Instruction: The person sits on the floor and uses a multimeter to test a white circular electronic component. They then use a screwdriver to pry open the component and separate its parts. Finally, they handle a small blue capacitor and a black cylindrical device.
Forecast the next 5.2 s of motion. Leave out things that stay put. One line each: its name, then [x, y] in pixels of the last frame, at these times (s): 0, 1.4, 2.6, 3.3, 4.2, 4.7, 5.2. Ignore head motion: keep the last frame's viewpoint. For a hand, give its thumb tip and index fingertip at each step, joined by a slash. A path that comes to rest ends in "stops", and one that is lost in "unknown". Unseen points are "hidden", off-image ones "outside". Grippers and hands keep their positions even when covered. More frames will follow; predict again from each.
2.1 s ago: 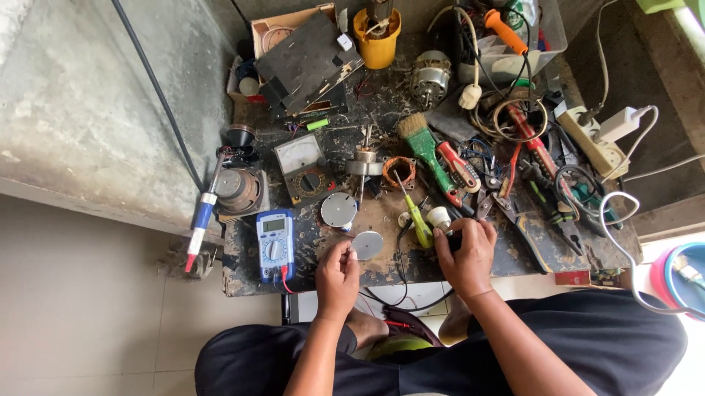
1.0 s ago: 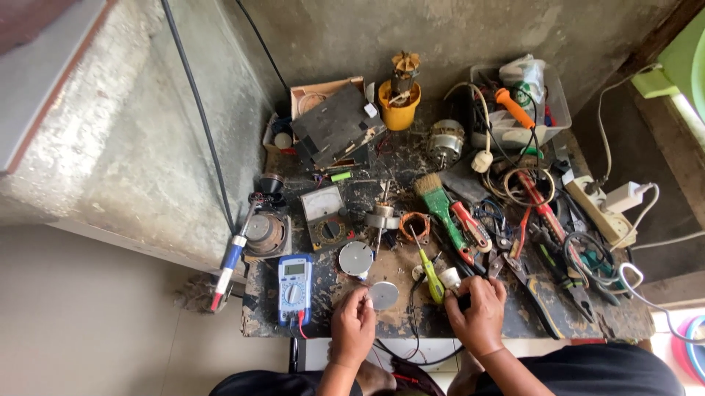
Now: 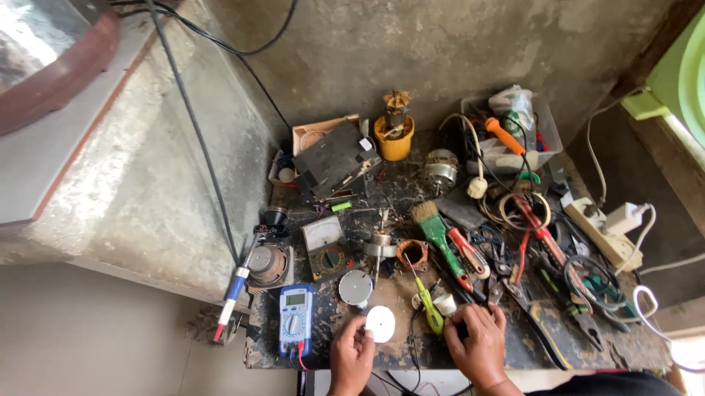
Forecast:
small circuit board with blue capacitors: hidden hidden hidden hidden [313, 224] [335, 291] [325, 315]
left hand: [368, 332]/[369, 323] [368, 330]/[364, 309] [315, 219]/[312, 212] [320, 208]/[318, 210] [311, 226]/[306, 225] [330, 295]/[320, 273] [319, 318]/[312, 293]
right hand: [452, 320]/[457, 328] [458, 320]/[462, 313] [460, 317]/[463, 303] [463, 317]/[463, 303] [462, 318]/[456, 301] [469, 317]/[462, 301] [454, 316]/[439, 297]

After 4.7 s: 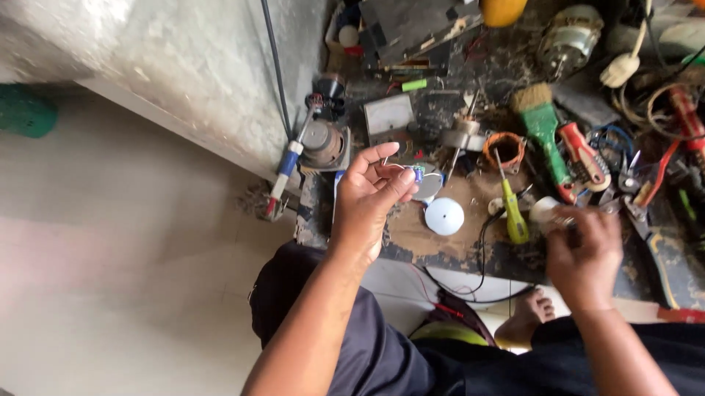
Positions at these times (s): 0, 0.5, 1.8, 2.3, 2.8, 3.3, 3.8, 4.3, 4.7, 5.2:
small circuit board with blue capacitors: [415, 174] [397, 201] [433, 206] [439, 206] [442, 214] [445, 211] [454, 209] [460, 208] [464, 206] [457, 204]
white light bulb base: [548, 213] [528, 219] [538, 217] [539, 218] [540, 218] [539, 219] [538, 220] [537, 218] [538, 216] [531, 214]
left hand: [410, 177]/[397, 151] [391, 203]/[382, 175] [432, 210]/[431, 181] [441, 219]/[440, 188] [436, 218]/[442, 197] [437, 211]/[443, 197] [452, 216]/[452, 197] [458, 215]/[459, 196] [461, 210]/[463, 196] [456, 205]/[458, 194]
right hand: [561, 231]/[558, 212] [540, 228]/[527, 204] [539, 230]/[546, 199] [539, 227]/[544, 201] [537, 226]/[544, 201] [537, 228]/[541, 203] [534, 226]/[542, 204] [533, 222]/[542, 201] [532, 222]/[542, 200] [531, 227]/[535, 202]

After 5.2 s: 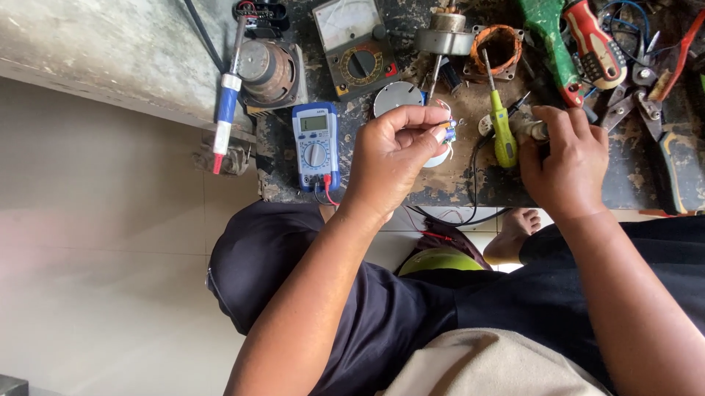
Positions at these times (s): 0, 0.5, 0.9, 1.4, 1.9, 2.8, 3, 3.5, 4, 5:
small circuit board with blue capacitors: [447, 131] [450, 135] [445, 143] [446, 144] [442, 147] [442, 157] [434, 153] [434, 156] [438, 161] [447, 175]
white light bulb base: [531, 129] [533, 130] [551, 124] [536, 125] [543, 124] [542, 126] [531, 128] [531, 131] [538, 121] [532, 120]
left hand: [447, 132]/[448, 117] [448, 139]/[452, 124] [439, 145]/[446, 128] [440, 148]/[444, 130] [442, 156]/[446, 136] [433, 164]/[442, 140] [432, 160]/[434, 138] [428, 161]/[433, 145] [427, 163]/[439, 148] [448, 183]/[441, 176]
right hand: [531, 144]/[536, 113] [525, 141]/[539, 110] [541, 128]/[561, 107] [525, 134]/[539, 108] [536, 127]/[553, 109] [532, 126]/[549, 108] [525, 134]/[535, 109] [525, 135]/[536, 109] [534, 133]/[544, 117] [535, 141]/[541, 113]

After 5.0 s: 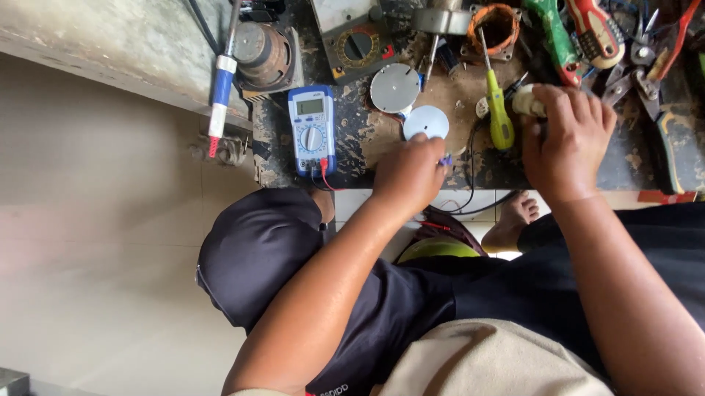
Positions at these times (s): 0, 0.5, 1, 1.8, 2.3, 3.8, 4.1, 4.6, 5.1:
small circuit board with blue capacitors: [444, 161] [465, 124] [473, 134] [468, 144] [471, 140] [463, 145] [464, 150] [463, 149] [454, 147]
left hand: [444, 169]/[438, 162] [464, 141]/[465, 133] [463, 149]/[472, 128] [457, 149]/[470, 124] [463, 140]/[472, 123] [459, 152]/[462, 138] [461, 153]/[464, 141] [455, 144]/[466, 132] [451, 138]/[469, 137]
right hand: [532, 124]/[537, 95] [530, 134]/[550, 92] [475, 143]/[511, 91] [466, 154]/[483, 138] [469, 151]/[489, 138] [473, 149]/[470, 146] [473, 145]/[466, 157] [471, 150]/[458, 154] [453, 159]/[454, 154]

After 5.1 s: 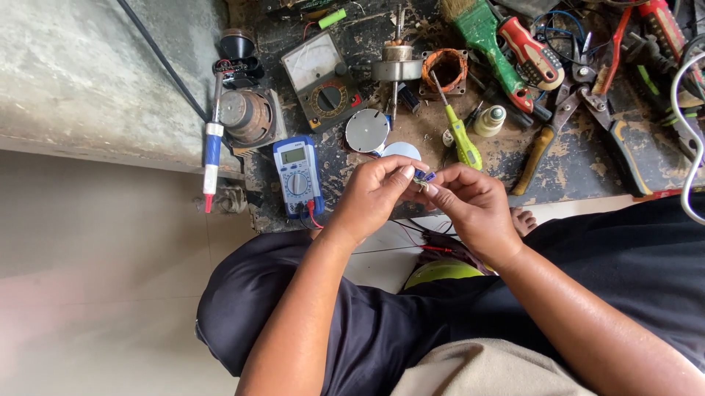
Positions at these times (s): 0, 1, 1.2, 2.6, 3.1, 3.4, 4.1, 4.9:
left hand: [417, 170]/[434, 167] [414, 173]/[434, 167] [416, 175]/[435, 168] [430, 177]/[425, 168] [421, 172]/[425, 162] [421, 179]/[430, 164] [423, 184]/[423, 168] [415, 186]/[416, 176]
right hand: [425, 187]/[426, 182] [421, 189]/[436, 175] [420, 189]/[434, 174] [426, 186]/[429, 179] [431, 184]/[439, 176] [429, 188]/[440, 166] [437, 189]/[455, 175] [433, 197]/[447, 168]

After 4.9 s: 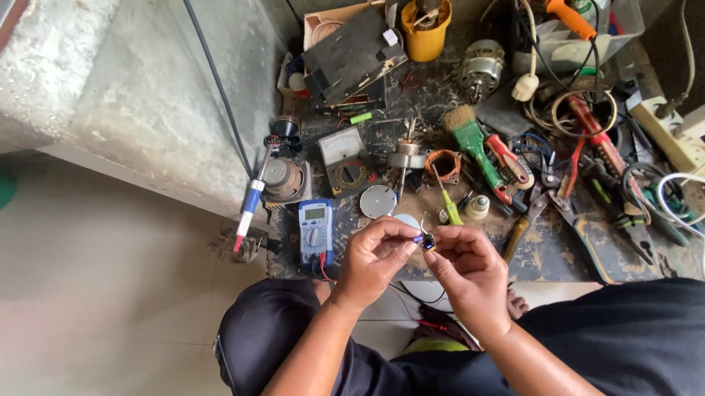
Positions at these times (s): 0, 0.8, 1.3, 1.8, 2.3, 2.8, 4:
small circuit board with blue capacitors: [425, 241] [421, 269] [418, 273] [372, 251] [320, 241] [317, 231] [408, 226]
black flashlight: [284, 135] [284, 135] [284, 135] [284, 135] [281, 139] [292, 120] [499, 267]
left hand: [414, 245]/[415, 236] [419, 270]/[418, 264] [414, 273]/[414, 267] [369, 253]/[369, 246] [315, 247]/[317, 240] [314, 237]/[313, 231] [401, 228]/[406, 220]
right hand: [428, 257]/[440, 235] [421, 285]/[426, 259] [414, 287]/[422, 260] [396, 262]/[402, 238] [301, 154]/[285, 135] [297, 128]/[290, 106] [558, 301]/[532, 254]

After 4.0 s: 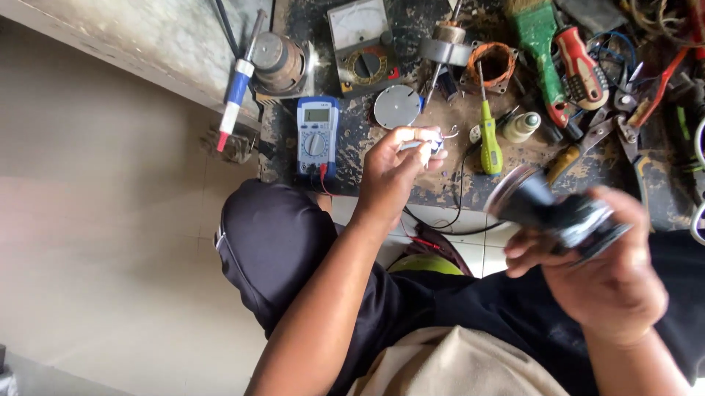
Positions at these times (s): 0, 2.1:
small circuit board with blue capacitors: [435, 144] [425, 129]
black flashlight: [556, 213] [517, 124]
left hand: [426, 147]/[434, 137] [417, 128]/[420, 127]
right hand: [621, 262]/[600, 200] [556, 116]/[535, 119]

